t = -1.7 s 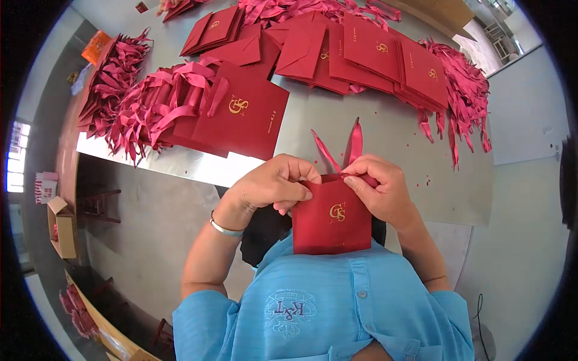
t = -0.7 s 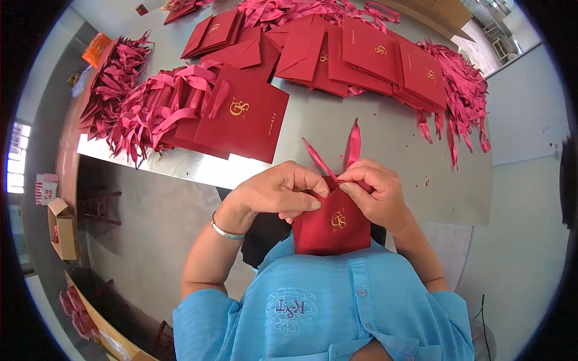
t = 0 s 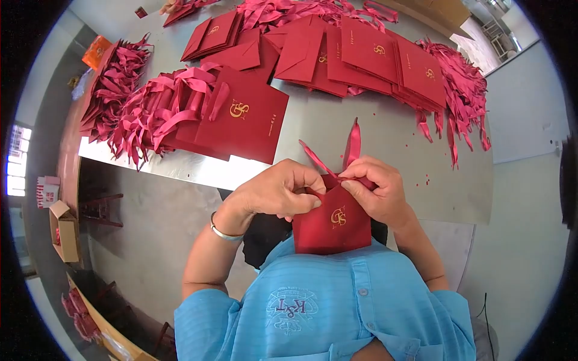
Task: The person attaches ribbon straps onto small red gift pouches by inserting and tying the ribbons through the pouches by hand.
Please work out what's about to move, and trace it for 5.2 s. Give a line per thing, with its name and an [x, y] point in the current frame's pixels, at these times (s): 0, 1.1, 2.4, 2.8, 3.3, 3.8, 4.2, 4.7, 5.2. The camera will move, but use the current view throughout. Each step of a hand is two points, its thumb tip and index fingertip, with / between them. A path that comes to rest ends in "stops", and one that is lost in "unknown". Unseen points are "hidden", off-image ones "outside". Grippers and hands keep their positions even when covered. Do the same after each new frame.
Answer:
red gift bag with gold logo and ribbon handles: [332, 218] [324, 219] [324, 229] [322, 225] [338, 218] [340, 220] [343, 221] [344, 219] [347, 215]
pink satin ribbon: [361, 181] [346, 189] hidden hidden [331, 180] [344, 182] [348, 175] [334, 170] [336, 179]
left hand: [316, 205]/[318, 202] [307, 187]/[310, 192] [307, 186]/[313, 190] [305, 187]/[314, 192] [309, 186]/[322, 183] [313, 192]/[316, 186] [319, 189]/[321, 185] stops
right hand: [346, 183]/[346, 178] [334, 187]/[334, 183] [319, 189]/[323, 186] [318, 185]/[320, 179] [339, 181]/[317, 155] [372, 185]/[346, 154] [377, 187]/[352, 157] [361, 169]/[338, 149] [341, 152]/[322, 144]

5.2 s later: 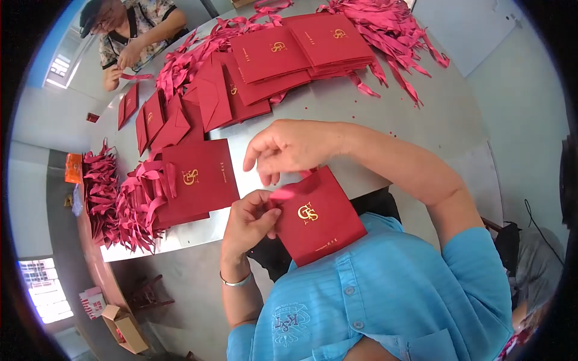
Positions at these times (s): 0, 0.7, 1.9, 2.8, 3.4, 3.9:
pink satin ribbon: [291, 191] [300, 200] [293, 191] [303, 197] [305, 197] [310, 198]
left hand: [278, 208]/[280, 202] [279, 216]/[281, 204] [272, 210]/[279, 207] [279, 222]/[286, 222] [280, 224]/[287, 222] [278, 220]/[286, 216]
right hand: [265, 176]/[251, 175] [282, 196]/[264, 194] [277, 199]/[267, 196] [285, 209]/[268, 208] [276, 206]/[266, 206] [284, 204]/[267, 202]

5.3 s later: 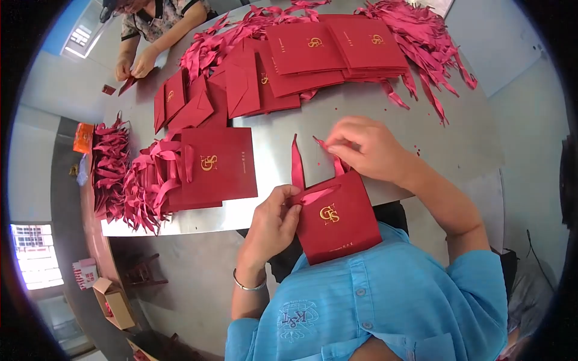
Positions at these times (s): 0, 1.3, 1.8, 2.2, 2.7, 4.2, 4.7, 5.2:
red gift bag with gold logo and ribbon handles: [336, 218] [343, 214] [343, 210] [341, 207] [333, 209] [321, 219] [271, 182] [275, 200]
pink satin ribbon: [318, 194] [330, 188] [326, 187] [326, 185] [322, 193] [305, 206] [253, 171] [262, 179]
left hand: [297, 206]/[294, 192] [293, 192]/[314, 191] [283, 155]/[293, 153] [263, 133]/[276, 138] [229, 132]/[239, 157] [279, 140]/[282, 133] [187, 131]/[205, 116] [199, 111]/[226, 100]
right hand: [335, 149]/[333, 143] [354, 170]/[354, 154] [350, 168]/[350, 150] [349, 167]/[348, 151] [346, 174]/[352, 153] [334, 188]/[305, 113] [291, 122]/[279, 87] [284, 171]/[269, 165]

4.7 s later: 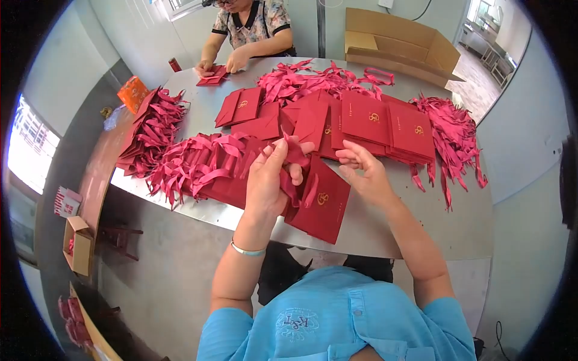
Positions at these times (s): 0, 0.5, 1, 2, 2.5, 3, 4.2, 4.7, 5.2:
red gift bag with gold logo and ribbon handles: [321, 202] [318, 215] [337, 229] [352, 228] [353, 228] [357, 228] [353, 227] [342, 214] [342, 232]
pink satin ribbon: [312, 190] [316, 197] [336, 204] [347, 196] [356, 201] [359, 200] [353, 200] [330, 191] [327, 211]
left hand: [279, 139]/[295, 136] [296, 131]/[317, 134] [330, 141]/[334, 143] unknown
right hand: [342, 170]/[344, 142] [329, 199]/[325, 190] [350, 210]/[347, 205] [350, 200]/[353, 197] [382, 180]/[382, 176] [388, 191]/[386, 187] [387, 198]/[398, 202] [363, 211]/[369, 208] [364, 217]/[364, 206]

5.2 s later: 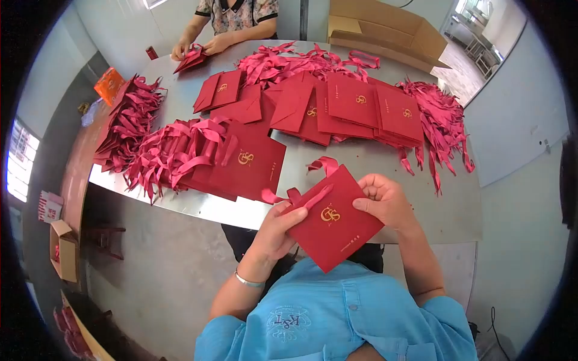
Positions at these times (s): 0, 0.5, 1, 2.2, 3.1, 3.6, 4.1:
red gift bag with gold logo and ribbon handles: [332, 218] [324, 191] [267, 168] stops
pink satin ribbon: [317, 197] [307, 183] [248, 154] stops
folded red gift bag with gold logo: [399, 114] [399, 114] [399, 114] [399, 114] [398, 111] [423, 109] [430, 108]
left hand: [302, 210]/[312, 199] [281, 181]/[291, 173] [203, 160]/[206, 155] [321, 199]/[326, 195] [375, 163]/[378, 159] [376, 166]/[378, 162] [370, 160]/[368, 156]
right hand: [357, 202]/[356, 190] [348, 177]/[347, 163] [281, 147]/[277, 131] [313, 170]/[316, 135] [385, 128]/[414, 116] [429, 120]/[423, 115] [453, 127]/[445, 121]

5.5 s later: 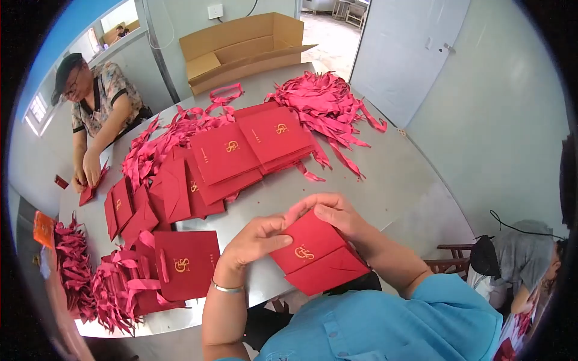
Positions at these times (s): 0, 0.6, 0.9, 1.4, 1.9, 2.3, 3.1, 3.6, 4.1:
folded red gift bag with gold logo: [318, 253] [304, 245] [298, 241] [294, 243] [296, 248] [294, 251] stops
pink satin ribbon: hidden hidden hidden hidden [283, 65] [306, 89] [306, 189] [372, 90] [341, 201]
left hand: [291, 242]/[295, 239] [277, 226]/[277, 229] [277, 224]/[277, 228] [284, 222]/[274, 225] [285, 226]/[278, 223] [283, 228]/[276, 225] stops
right hand: [313, 208]/[292, 210] [308, 146]/[303, 150] [299, 89]/[303, 84] [305, 89]/[312, 87] [300, 56]/[300, 64] [312, 78]/[317, 85] [307, 197]/[304, 186] [408, 58]/[401, 41] [345, 155]/[339, 147]

